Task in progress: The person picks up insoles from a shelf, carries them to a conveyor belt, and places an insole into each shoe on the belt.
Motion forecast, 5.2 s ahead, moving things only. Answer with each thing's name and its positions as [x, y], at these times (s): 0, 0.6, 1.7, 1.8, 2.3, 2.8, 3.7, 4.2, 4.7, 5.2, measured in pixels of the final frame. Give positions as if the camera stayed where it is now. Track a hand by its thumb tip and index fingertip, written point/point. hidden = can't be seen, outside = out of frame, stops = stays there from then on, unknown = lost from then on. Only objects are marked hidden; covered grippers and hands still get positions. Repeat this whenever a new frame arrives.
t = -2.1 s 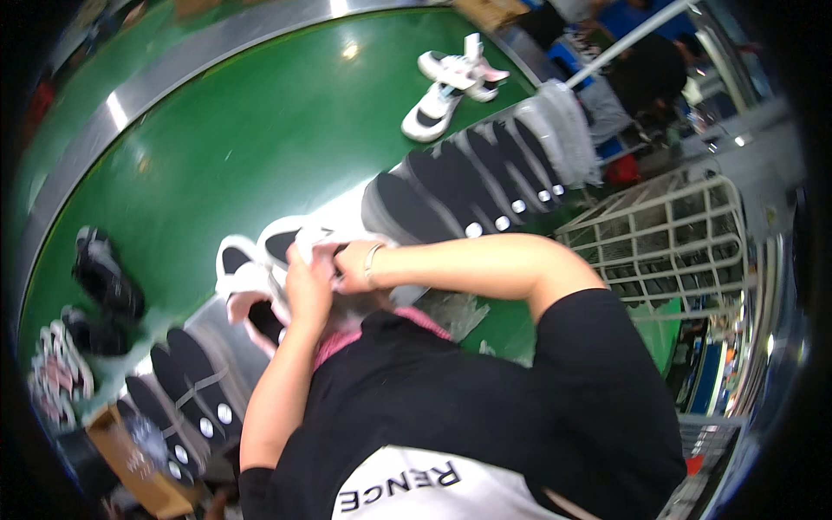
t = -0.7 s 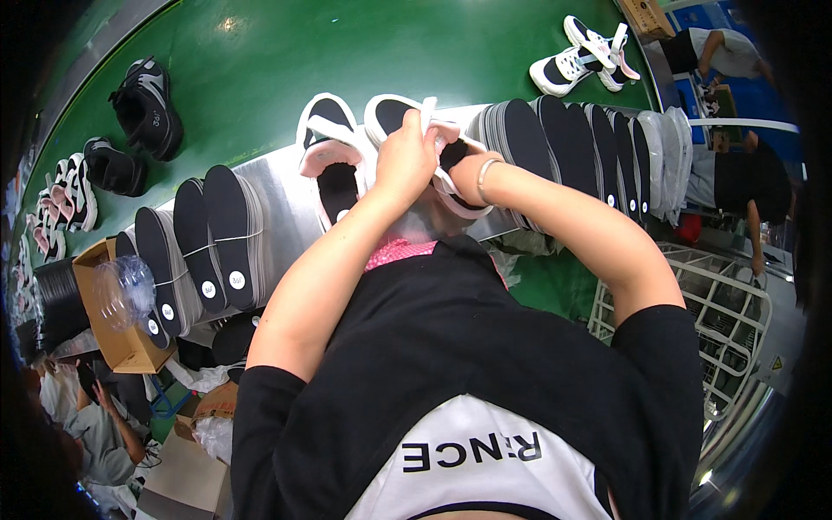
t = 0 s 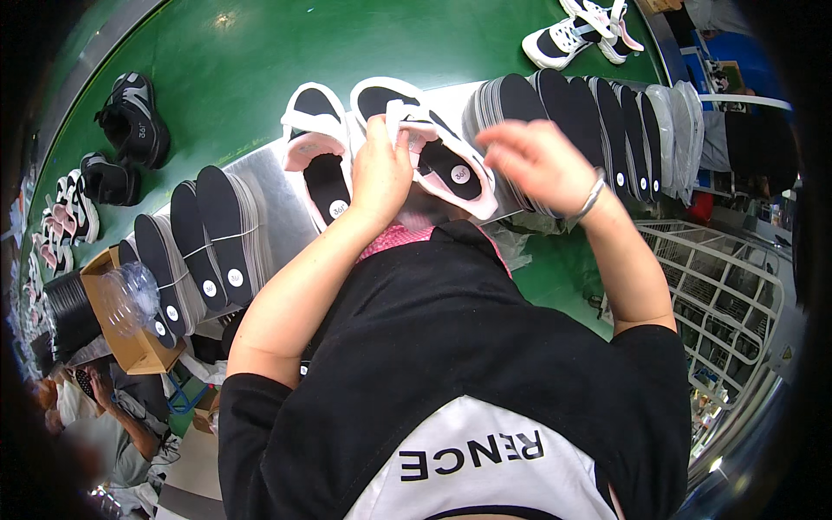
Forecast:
white, black and pink sneaker: [320, 153] [320, 153] [320, 153] [320, 153] [325, 155] [279, 117] [181, 92] stops
white, black and pink sneaker: [424, 146] [411, 137] [423, 133] [436, 133] [425, 131] [352, 114] [239, 64] stops
white, black and pink sneaker: [559, 43] [559, 43] [559, 43] [559, 43] [559, 43] [559, 43] [507, 46] [529, 22] outside [336, 120]
white, black and pink sneaker: [594, 21] [594, 21] [594, 21] [594, 21] [594, 21] [594, 21] [594, 21] outside outside [374, 101]
black insole: [446, 168] [437, 147] [452, 159] stops
left hand: [404, 132]/[393, 123] [417, 125]/[404, 115] [409, 131]/[410, 133] [428, 129]/[416, 120] [366, 180]/[341, 165] [317, 160]/[307, 148] [347, 197]/[341, 173] [356, 192]/[352, 171] [382, 175]/[376, 153] [396, 167]/[311, 140]
right hand: [493, 150]/[483, 144] [451, 179]/[448, 167] [454, 199]/[441, 177] [469, 202]/[463, 181] [479, 162]/[473, 143] [415, 209]/[405, 192] [543, 24]/[539, 5] [564, 22]/[577, 32] [554, 1]/[564, 15] [421, 132]/[431, 130]

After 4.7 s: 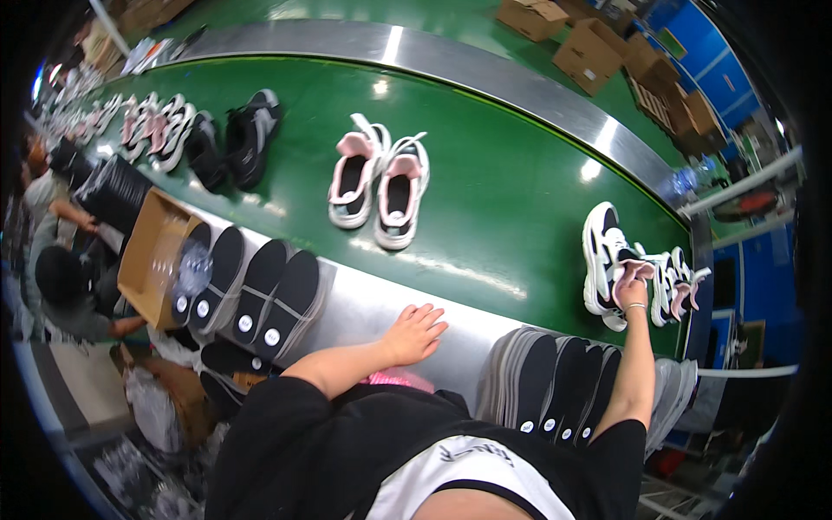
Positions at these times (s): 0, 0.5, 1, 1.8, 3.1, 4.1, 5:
white, black and pink sneaker: [402, 192] [402, 192] [402, 192] [391, 190] [384, 188] [417, 208] [402, 194]
white, black and pink sneaker: [602, 260] [436, 296] [425, 337] stops
white, black and pink sneaker: [629, 270] [482, 310] [474, 340] [483, 339] stops
black insole: [398, 195] [398, 195] [398, 195] [390, 189] [381, 186] hidden [404, 193]
left hand: [432, 343]/[439, 325] [459, 355]/[416, 296] [429, 356]/[441, 332] [372, 204]/[384, 205] [379, 199]/[371, 200] [406, 229]/[411, 232] [389, 201]/[388, 204]
right hand: [625, 274]/[626, 286] [486, 342]/[493, 343] [482, 390]/[484, 391] [439, 398]/[441, 397] [466, 377]/[466, 370] [412, 224]/[415, 222] [543, 281]/[536, 277]

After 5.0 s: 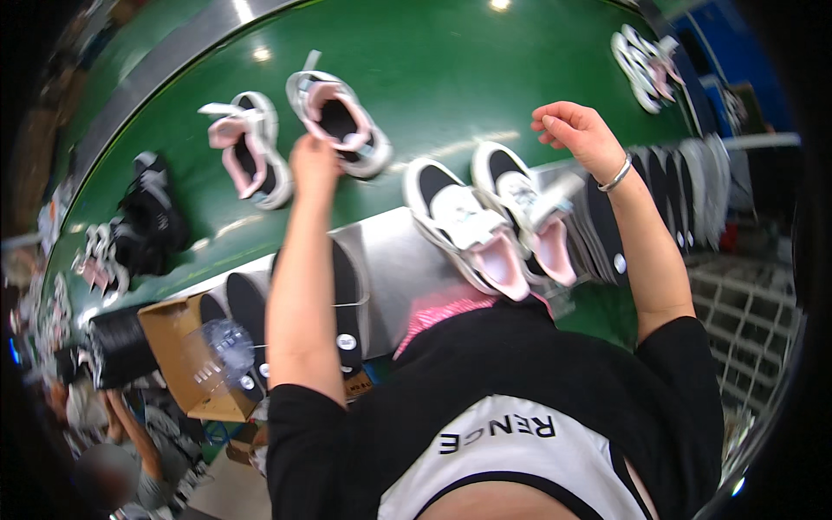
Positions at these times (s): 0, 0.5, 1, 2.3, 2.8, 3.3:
white, black and pink sneaker: [338, 122] [325, 108] stops
black insole: [338, 120] [324, 108] stops
black insole: [605, 224] [600, 203] [500, 252] hidden hidden hidden
left hand: [329, 139]/[331, 142] [475, 262]/[449, 235] [475, 193]/[469, 194] [480, 222]/[477, 200] [470, 211]/[463, 192] [473, 207]/[464, 190]
right hand: [543, 119]/[532, 117] [594, 229]/[610, 215] [533, 278]/[535, 275] [481, 239]/[471, 217] [503, 244]/[488, 232] [495, 273]/[505, 254]

